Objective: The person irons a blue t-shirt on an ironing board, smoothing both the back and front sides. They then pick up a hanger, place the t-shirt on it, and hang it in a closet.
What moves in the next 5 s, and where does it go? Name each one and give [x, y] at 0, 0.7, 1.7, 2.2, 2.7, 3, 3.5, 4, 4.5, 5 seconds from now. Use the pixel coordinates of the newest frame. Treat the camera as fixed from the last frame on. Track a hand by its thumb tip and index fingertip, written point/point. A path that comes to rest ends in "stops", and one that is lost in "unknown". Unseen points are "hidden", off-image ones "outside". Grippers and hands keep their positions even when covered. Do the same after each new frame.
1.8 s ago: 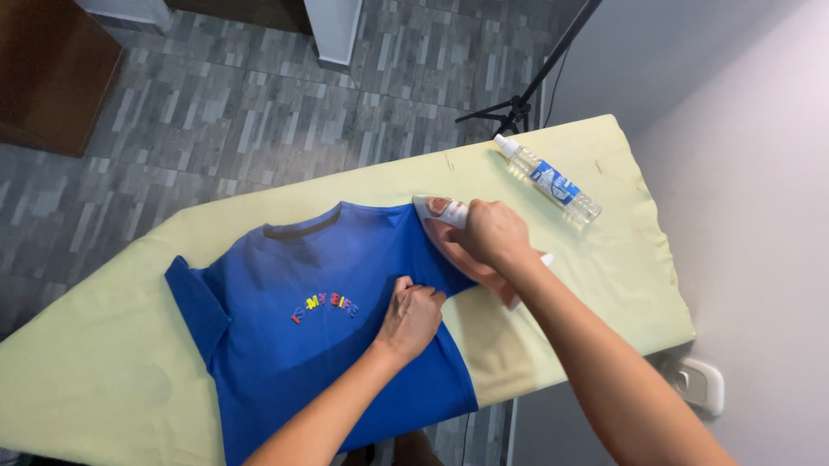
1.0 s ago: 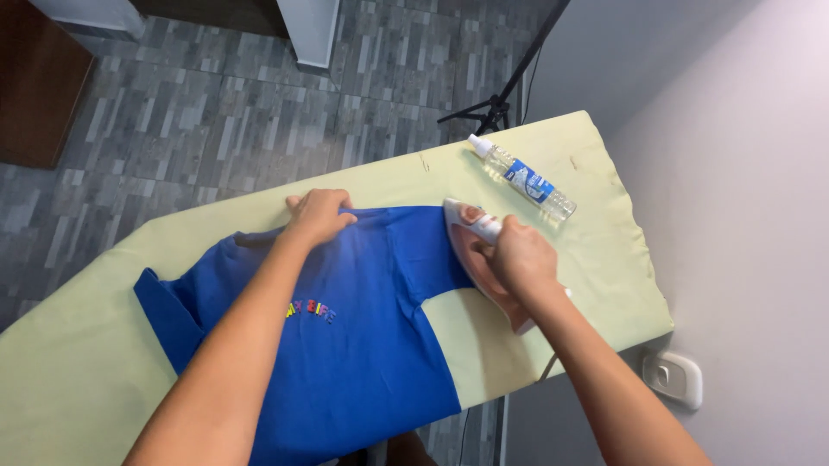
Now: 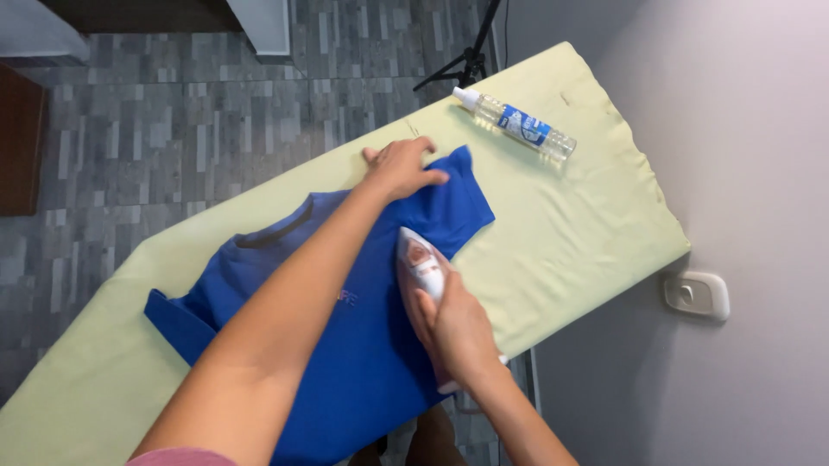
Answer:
blue t-shirt: [350, 330] [318, 325] [339, 324] [337, 326] [326, 334] [309, 338] [305, 343] [265, 354] [252, 362] [217, 389]
white and pink steam iron: [430, 298] [378, 256] [460, 380] [440, 350] [412, 348] [382, 276] [319, 259] [262, 263] [247, 250] [236, 245]
left hand: [442, 181]/[429, 160] [325, 188]/[321, 187] [361, 181]/[359, 186] [360, 181]/[358, 187] [315, 211]/[302, 201] [283, 223]/[259, 208] [209, 263]/[208, 269] [185, 293]/[182, 292] [148, 340]/[145, 342] [99, 386]/[100, 373]
right hand: [423, 295]/[442, 272] [357, 240]/[393, 241] [459, 385]/[477, 384] [435, 338]/[456, 344] [404, 345]/[432, 346] [367, 264]/[401, 260] [300, 273]/[338, 247] [239, 286]/[260, 246] [228, 268]/[243, 227] [212, 264]/[230, 223]

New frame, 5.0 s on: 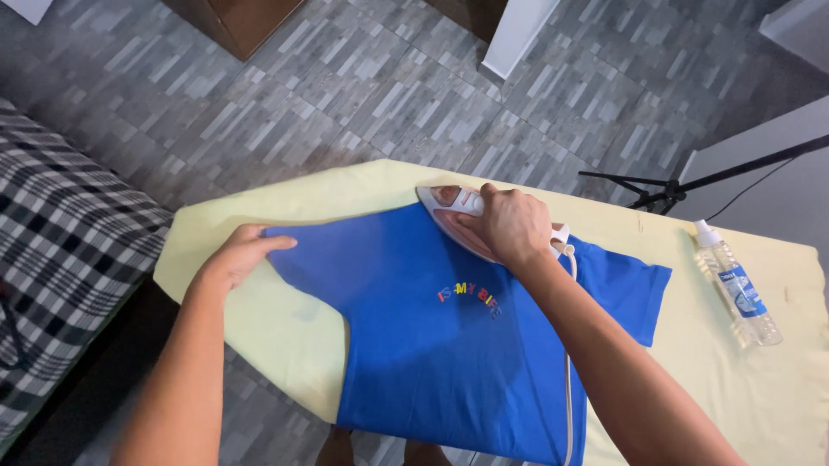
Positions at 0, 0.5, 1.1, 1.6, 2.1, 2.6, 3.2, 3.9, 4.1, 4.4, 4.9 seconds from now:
blue t-shirt: [456, 334] [446, 338] [451, 333] [445, 340] [448, 342] [460, 343] [462, 335] [468, 336] [469, 326] [488, 326] [487, 321]
white and pink steam iron: [482, 223] [438, 239] [336, 253] [334, 249] [318, 316] [416, 368] [399, 362] [384, 386] [448, 409] [451, 366] [453, 371]
left hand: [295, 244]/[293, 232] [296, 232]/[287, 228] [288, 275]/[271, 276] [300, 303]/[302, 312] [255, 290]/[243, 285] [295, 281]/[275, 278] [402, 218]/[388, 220] [422, 227]/[408, 210] [446, 224]/[436, 208] [446, 215]/[438, 205] [448, 213]/[437, 203]
right hand: [456, 223]/[488, 203] [408, 253]/[441, 225] [297, 266]/[323, 237] [285, 256]/[322, 235] [278, 314]/[324, 298] [400, 360]/[424, 370] [394, 357]/[408, 372] [377, 392]/[397, 395] [446, 410]/[466, 421] [455, 365]/[473, 377] [458, 368]/[476, 379]

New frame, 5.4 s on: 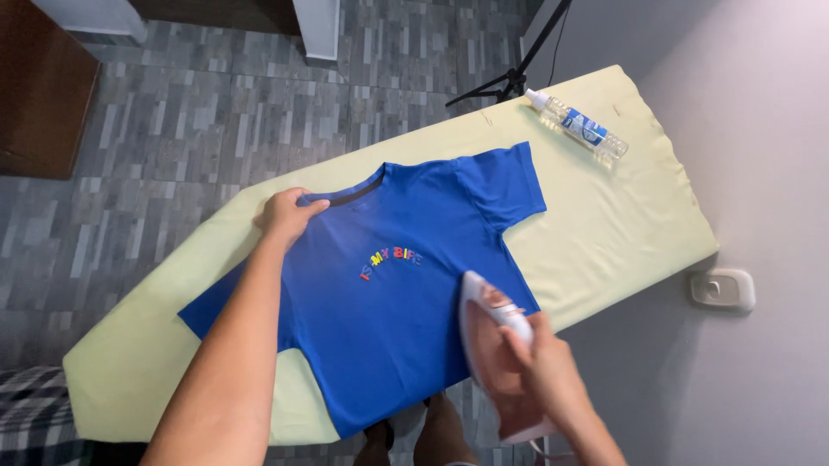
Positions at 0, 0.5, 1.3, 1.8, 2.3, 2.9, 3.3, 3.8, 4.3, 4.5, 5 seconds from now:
blue t-shirt: [402, 287] [407, 289] [407, 285] [413, 291] [388, 223] [391, 251] [398, 267] [404, 273] [390, 264] [396, 270] [406, 269]
white and pink steam iron: [503, 352] [622, 228] [646, 212] [651, 211] [651, 211] [651, 211] [651, 211] [651, 211] [651, 211] [649, 209] [505, 151]
left hand: [327, 199]/[313, 198] [256, 312]/[247, 311] [310, 330]/[308, 343] [259, 283]/[291, 278] [221, 175]/[245, 177] [242, 175]/[221, 191] [336, 325]/[335, 342] [333, 378]/[317, 393] [474, 242]/[465, 204] [551, 336]/[547, 295] [330, 289]/[288, 284]
right hand: [508, 329]/[523, 331] [639, 224]/[652, 226] [636, 238]/[659, 246] [513, 168]/[498, 185] [487, 69]/[464, 80] [465, 102]/[478, 103] [503, 272]/[515, 271] [542, 307]/[555, 314] [621, 246]/[661, 247] [634, 235]/[651, 226] [504, 144]/[529, 129]

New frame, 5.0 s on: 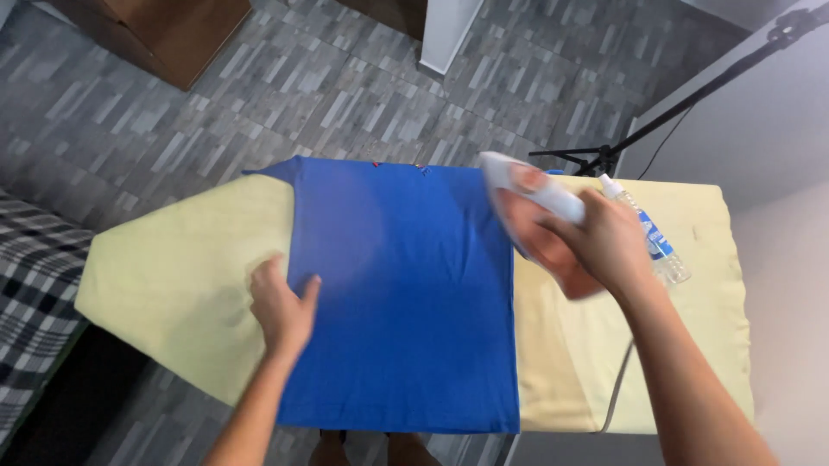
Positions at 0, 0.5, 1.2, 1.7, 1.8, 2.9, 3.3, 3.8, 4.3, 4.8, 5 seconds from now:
blue t-shirt: [402, 295] [392, 299] [399, 296] [395, 263] [395, 284] [387, 268] [395, 242] [374, 285] [378, 294] [382, 274] [384, 294]
white and pink steam iron: [547, 227] [462, 265] [456, 216] [396, 306] [414, 334] [327, 316] [346, 274] [345, 346] [446, 207] [423, 322] [473, 319]
left hand: [323, 282]/[290, 260] [307, 248]/[293, 249] [298, 243]/[293, 253] [295, 244]/[290, 255] [292, 242]/[289, 259] [292, 384]/[278, 404] [296, 383]/[277, 408] [256, 296]/[252, 288] [308, 238]/[296, 238] stops
right hand: [538, 221]/[572, 217] [438, 287]/[465, 261] [429, 218]/[459, 203] [373, 323]/[390, 304] [374, 344]/[381, 316] [252, 329]/[287, 300] [279, 280]/[337, 266] [304, 351]/[336, 344] [424, 210]/[443, 195] [393, 327]/[425, 320] [458, 317]/[486, 314]

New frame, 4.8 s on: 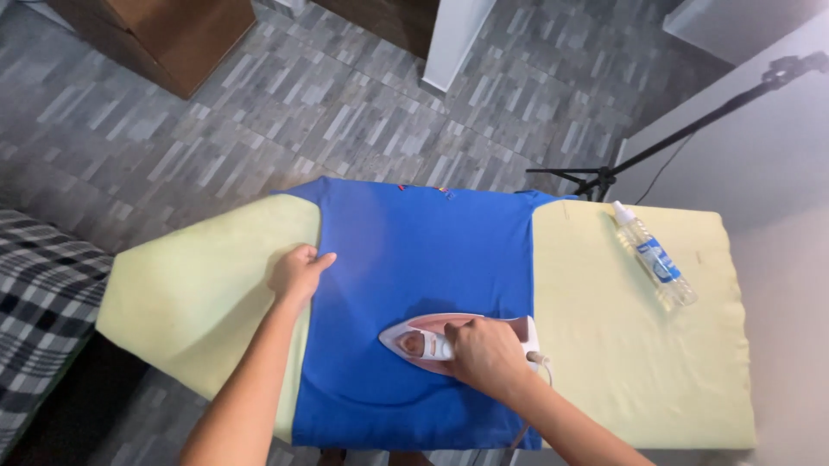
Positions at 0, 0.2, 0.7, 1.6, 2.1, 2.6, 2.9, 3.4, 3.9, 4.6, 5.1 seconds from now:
blue t-shirt: [421, 298] [423, 318] [429, 321] [422, 297] [428, 279] [431, 286] [433, 289] [433, 293] [444, 295] [435, 289] [435, 289]
white and pink steam iron: [456, 344] [505, 341] [674, 289] [661, 327] [661, 327] [661, 327] [661, 327] [661, 327] [661, 327] [661, 327] [601, 258]
left hand: [334, 255]/[320, 264] [335, 255]/[320, 263] [337, 257]/[318, 269] [340, 200]/[326, 200] [344, 196]/[311, 183] [323, 354]/[308, 362] [347, 368]/[343, 354] [361, 384]/[375, 387] [436, 278]/[436, 247] [483, 404]/[494, 365] [479, 424]/[495, 390]
right hand: [433, 351]/[463, 343] [497, 341]/[522, 338] [674, 301]/[686, 312] [529, 229]/[538, 232] [526, 218]/[548, 211] [544, 357]/[555, 356] [535, 373]/[545, 357] [501, 385]/[496, 383] [466, 303]/[475, 279] [619, 373]/[663, 375] [611, 272]/[635, 284]

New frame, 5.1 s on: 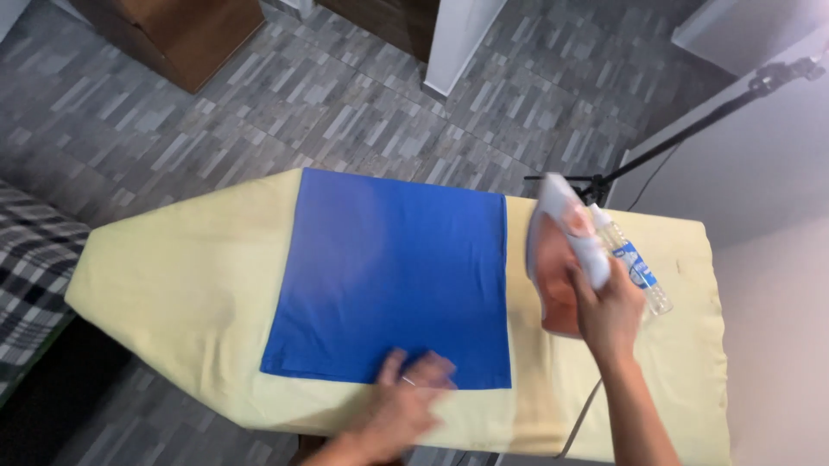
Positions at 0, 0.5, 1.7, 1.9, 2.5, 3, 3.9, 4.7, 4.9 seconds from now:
blue t-shirt: [392, 278] [395, 285] [387, 285] [385, 304] [385, 281] [366, 288] [366, 286] [358, 300] [377, 289]
white and pink steam iron: [567, 256] [466, 257] [415, 225] [396, 267] [399, 364] [407, 242] [304, 351] [419, 279] [472, 230]
left hand: [429, 416]/[449, 383] [302, 317]/[279, 312] [283, 325]/[262, 357] [280, 326]/[261, 359] [291, 339]/[267, 351] [281, 350]/[266, 367] [198, 356]/[203, 350] [286, 339]/[273, 339] [293, 341]/[269, 358]
right hand: [569, 268]/[595, 281] [444, 272]/[478, 252] [362, 220]/[420, 224] [355, 281]/[405, 267] [367, 389]/[406, 372] [360, 218]/[409, 240] [247, 369]/[296, 365] [383, 290]/[424, 275] [435, 221]/[483, 229]

